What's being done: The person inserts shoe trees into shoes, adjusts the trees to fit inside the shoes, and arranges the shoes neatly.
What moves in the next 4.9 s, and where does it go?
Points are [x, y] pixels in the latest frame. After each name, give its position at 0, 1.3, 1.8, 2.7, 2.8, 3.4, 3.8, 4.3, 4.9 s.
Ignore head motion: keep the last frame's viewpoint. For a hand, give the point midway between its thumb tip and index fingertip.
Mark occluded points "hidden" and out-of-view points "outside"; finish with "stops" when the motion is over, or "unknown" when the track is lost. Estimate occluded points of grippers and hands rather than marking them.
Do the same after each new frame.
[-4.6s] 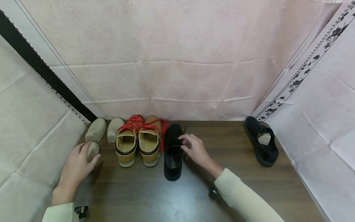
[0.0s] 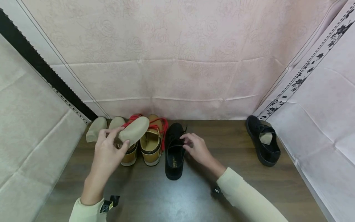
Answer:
beige shoe tree: [134, 131] [158, 149] [164, 154] [173, 155] [174, 155] [177, 154] [176, 154] [176, 156] [177, 153]
black lace-up shoe: [175, 151] [176, 152] [178, 156] [175, 144] [175, 144] [176, 144] [176, 144] [176, 144] [176, 153]
left hand: [125, 135] [152, 148] [160, 153] [172, 153] [173, 152] [178, 152] [180, 153] [177, 154] [178, 150]

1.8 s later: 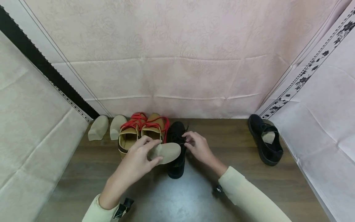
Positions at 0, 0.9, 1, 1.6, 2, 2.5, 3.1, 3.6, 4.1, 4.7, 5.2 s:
beige shoe tree: [165, 153] [174, 154] [176, 154] [178, 153] [178, 153] [178, 155] [179, 152] [180, 150] stops
black lace-up shoe: [180, 155] [176, 142] [177, 142] [178, 142] [178, 143] [177, 143] [177, 151] stops
left hand: [161, 151] [174, 152] [175, 151] [179, 150] [181, 152] [178, 153] [180, 149] [180, 148] [179, 146] stops

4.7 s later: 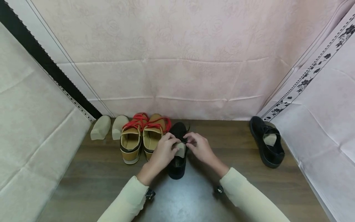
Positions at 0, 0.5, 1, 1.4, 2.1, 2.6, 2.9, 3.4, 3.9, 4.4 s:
left hand: [179, 145] [180, 144] [181, 144] [179, 142] [178, 142] [177, 142] [177, 141] [172, 140] [168, 143] [165, 145]
right hand: [184, 141] [184, 141] [184, 141] [184, 141] [184, 141] [183, 142] [183, 144] [177, 161] [175, 170] [176, 170]

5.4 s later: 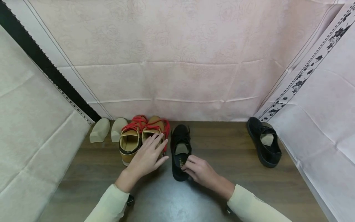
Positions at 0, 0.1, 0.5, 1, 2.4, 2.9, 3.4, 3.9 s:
beige shoe tree: [181, 149] [183, 149] [187, 149] [193, 149] [216, 148] [223, 147] [231, 145] [238, 143]
black lace-up shoe: [181, 154] [182, 154] [187, 154] [192, 154] [215, 153] [222, 152] [230, 150] [236, 148]
left hand: [167, 149] [168, 149] [172, 150] [177, 151] [189, 153] [194, 154] [197, 155] [201, 156]
right hand: [182, 170] [183, 170] [189, 170] [196, 170] [218, 169] [225, 167] [232, 164] [239, 162]

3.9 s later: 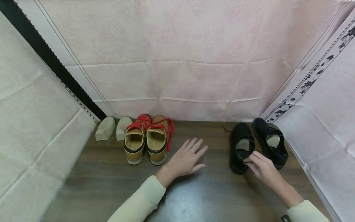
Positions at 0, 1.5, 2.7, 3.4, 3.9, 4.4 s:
beige shoe tree: [243, 144] [253, 140] stops
black lace-up shoe: [241, 149] [250, 145] stops
left hand: [205, 156] [213, 159] [207, 155] [198, 150] unknown
right hand: [244, 163] [261, 158] [265, 157] [256, 155] [246, 153] [233, 152]

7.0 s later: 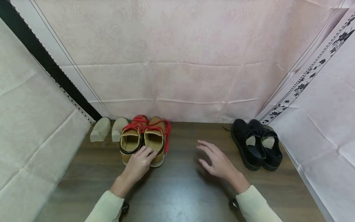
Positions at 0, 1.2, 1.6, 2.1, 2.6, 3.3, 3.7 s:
tan shoe with red laces: [155, 141] [167, 143] [172, 144] [178, 146] [183, 146] [190, 149] [195, 151]
left hand: [152, 154] [166, 156] [172, 157] [178, 159] [184, 160] [193, 164] [197, 166]
right hand: [197, 154] [197, 152] [196, 150] [195, 148] [193, 145] [199, 145] [205, 145]

